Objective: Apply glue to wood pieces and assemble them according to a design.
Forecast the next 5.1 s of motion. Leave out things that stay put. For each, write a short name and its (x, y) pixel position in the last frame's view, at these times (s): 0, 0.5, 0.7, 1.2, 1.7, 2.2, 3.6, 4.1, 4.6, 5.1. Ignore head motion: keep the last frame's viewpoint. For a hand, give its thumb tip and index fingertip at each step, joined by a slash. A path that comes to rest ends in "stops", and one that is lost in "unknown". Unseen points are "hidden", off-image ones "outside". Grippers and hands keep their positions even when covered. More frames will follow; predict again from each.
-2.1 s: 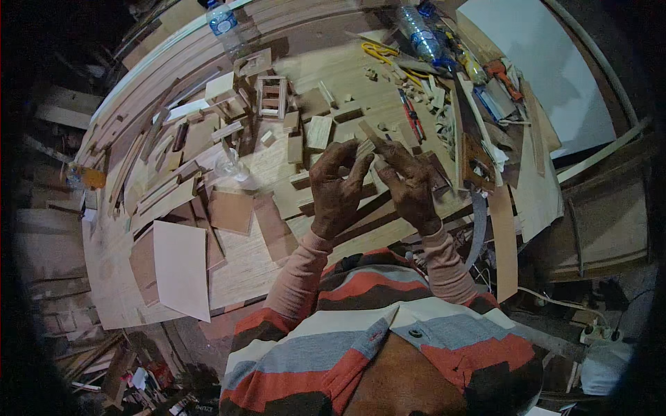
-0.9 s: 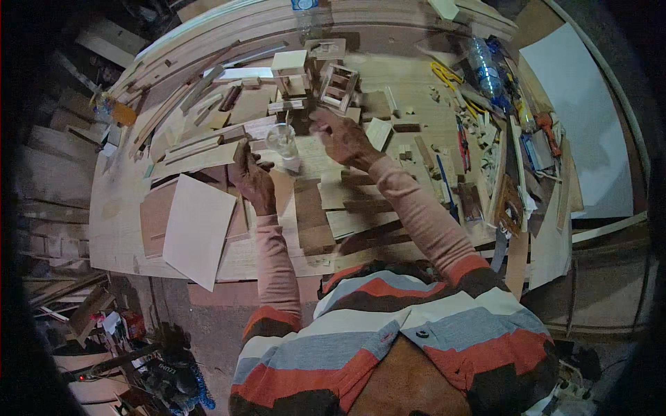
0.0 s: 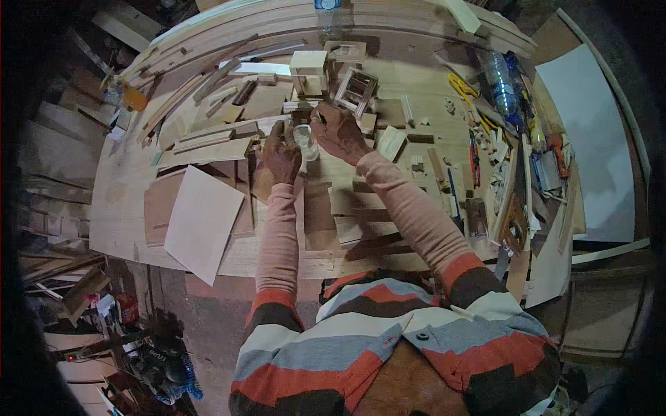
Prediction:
flat wooden glue stick: (314, 130) (320, 132) (324, 132) (335, 130) (349, 129) (353, 129) (353, 143) (364, 148) stops
clear plastic glue cup: (305, 142) (312, 141) (318, 141) (325, 142) (325, 142) (325, 142) (329, 139) stops
left hand: (291, 135)/(281, 122) (295, 128)/(288, 120) (300, 127)/(292, 119) (288, 132)/(287, 112) (283, 136)/(283, 125) (286, 147)/(293, 134) (345, 147)/(328, 131) (345, 147)/(331, 132) (346, 145)/(324, 133) (341, 143)/(332, 131)
right hand: (313, 121)/(316, 117) (327, 122)/(326, 113) (332, 121)/(332, 112) (352, 112)/(350, 111) (372, 114)/(368, 115) (383, 119)/(377, 120) (375, 146)/(377, 144) (390, 147)/(396, 151) (397, 149)/(392, 146) (395, 163)/(380, 147)

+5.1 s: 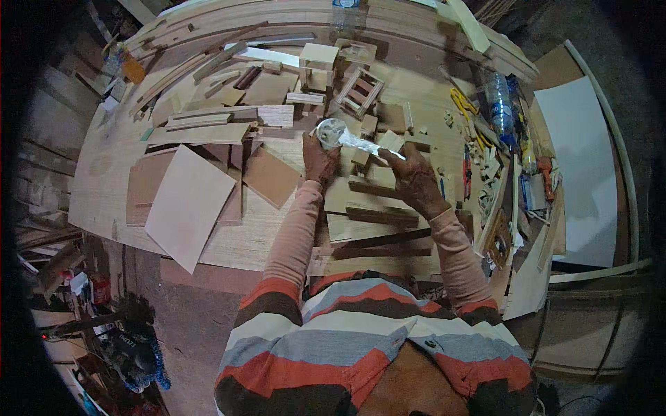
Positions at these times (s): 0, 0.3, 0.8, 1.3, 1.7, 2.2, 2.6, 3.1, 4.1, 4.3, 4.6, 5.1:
flat wooden glue stick: (369, 147) (370, 142) (363, 142) (372, 151) (385, 147) (378, 137) (376, 122) (372, 109) (401, 135) (415, 144) (430, 161) (419, 181)
small wooden block: hidden hidden hidden hidden hidden hidden hidden hidden (375, 174) (389, 177) (400, 188) (398, 176)
left hand: (339, 141)/(331, 128) (341, 144)/(329, 128) (344, 157)/(323, 119) (342, 152)/(325, 124) (340, 154)/(323, 122) (341, 154)/(323, 122) (341, 153)/(323, 122) (342, 153)/(324, 121) (373, 173)/(373, 193) (386, 180)/(384, 195) (384, 180)/(387, 192) (394, 182)/(396, 179)
right hand: (393, 167)/(381, 149) (401, 160)/(390, 148) (386, 149)/(376, 148) (395, 157)/(388, 155) (413, 157)/(403, 157) (402, 149)/(394, 147) (403, 137)/(393, 134) (402, 126)/(392, 123) (382, 182)/(379, 170) (393, 188)/(389, 176) (409, 194)/(406, 186) (434, 205)/(427, 192)

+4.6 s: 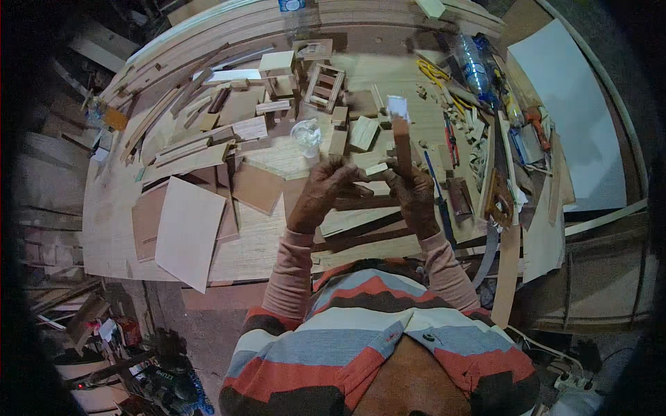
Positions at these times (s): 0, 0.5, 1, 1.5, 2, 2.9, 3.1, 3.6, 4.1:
flat wooden glue stick: (401, 135) (395, 157) (380, 157) (392, 156) (379, 157) (390, 153) (389, 149) (392, 155) (388, 150)
small wooden block: (376, 168) (370, 158) (346, 143) (342, 143) (345, 142) (342, 139) (340, 140) (327, 135) (327, 140)
left hand: (355, 164)/(362, 175) (366, 164)/(370, 161) (341, 149)/(344, 141) (339, 150)/(342, 142) (341, 150)/(344, 143) (345, 151)/(342, 142) (338, 150)/(333, 139) (328, 143)/(327, 138) (319, 142)/(328, 142)
right hand: (387, 173)/(383, 166) (415, 178)/(406, 167) (417, 183)/(409, 172) (420, 175)/(413, 170) (414, 177)/(407, 168) (417, 178)/(412, 164) (420, 176)/(417, 161) (421, 178)/(419, 171) (414, 183)/(410, 173)

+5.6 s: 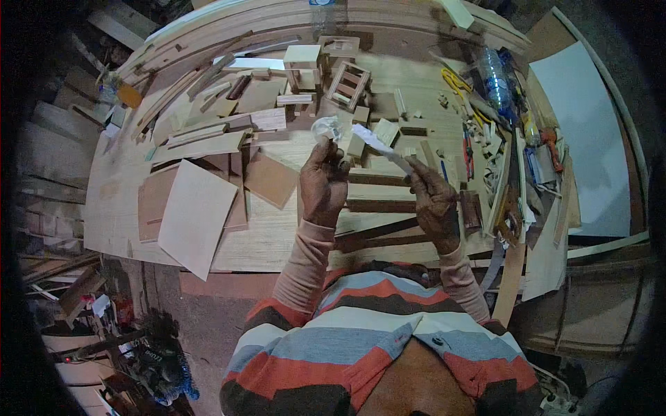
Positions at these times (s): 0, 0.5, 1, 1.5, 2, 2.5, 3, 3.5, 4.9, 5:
flat wooden glue stick: (382, 148) (346, 116) (323, 115) (314, 114) (306, 114) stops
small wooden block: (328, 138) (302, 162) (289, 175) (296, 174) (308, 166) (393, 171) (418, 179) (418, 184) stops
left hand: (318, 144)/(325, 140) (292, 164)/(296, 164) (292, 175)/(291, 179) (298, 175)/(299, 176) (311, 168)/(313, 164) (394, 178)/(392, 178) (417, 205)/(417, 189) (415, 203)/(418, 187) (404, 202)/(406, 170) (405, 203)/(405, 167)
right hand: (412, 180)/(409, 166) (377, 108)/(369, 102) (337, 108)/(333, 109) (315, 119)/(303, 116) (338, 112)/(318, 99) (404, 178)/(404, 169) (430, 192)/(421, 171) (423, 190)/(433, 159) (418, 196)/(434, 173) (419, 201)/(435, 170)

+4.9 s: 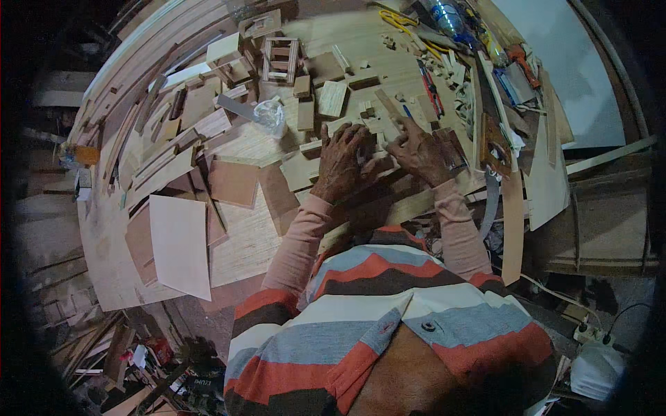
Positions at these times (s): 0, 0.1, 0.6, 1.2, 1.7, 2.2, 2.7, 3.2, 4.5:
left hand: (375, 161)/(365, 127) (376, 161)/(364, 125) (372, 162)/(360, 124) (373, 158)/(359, 121) (369, 157)/(357, 120) (369, 158)/(364, 120) (368, 157)/(350, 113) (370, 157)/(354, 115) (353, 146)/(352, 135)
right hand: (388, 150)/(399, 121) (391, 155)/(398, 117) (383, 157)/(381, 108) (380, 154)/(381, 110) (391, 154)/(390, 117) (398, 169)/(394, 130) (398, 159)/(386, 125) (406, 149)/(404, 116) (388, 146)/(391, 119)

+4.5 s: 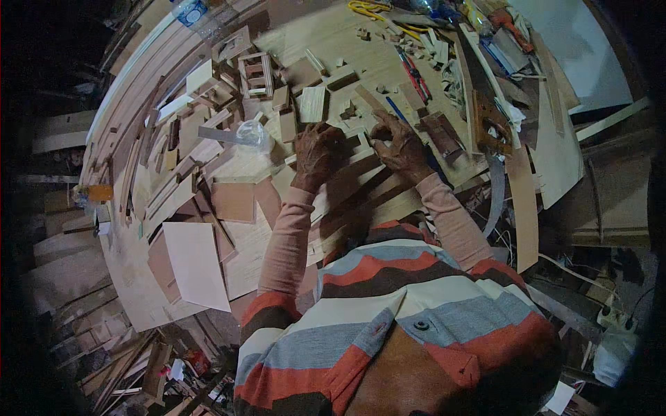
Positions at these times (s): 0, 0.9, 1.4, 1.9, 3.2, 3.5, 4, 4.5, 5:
left hand: (342, 148)/(339, 137) (366, 156)/(353, 131) (359, 153)/(348, 120) (357, 146)/(365, 126) (356, 177)/(353, 155) (363, 175)/(353, 154) (313, 176)/(291, 153) (284, 179)/(258, 164) (276, 187)/(255, 172)
right hand: (376, 142)/(375, 113) (388, 138)/(372, 124) (393, 142)/(379, 119) (385, 149)/(378, 124) (398, 163)/(371, 145) (400, 157)/(382, 132) (379, 145)/(368, 106) (385, 139)/(377, 110) (383, 136)/(380, 106)

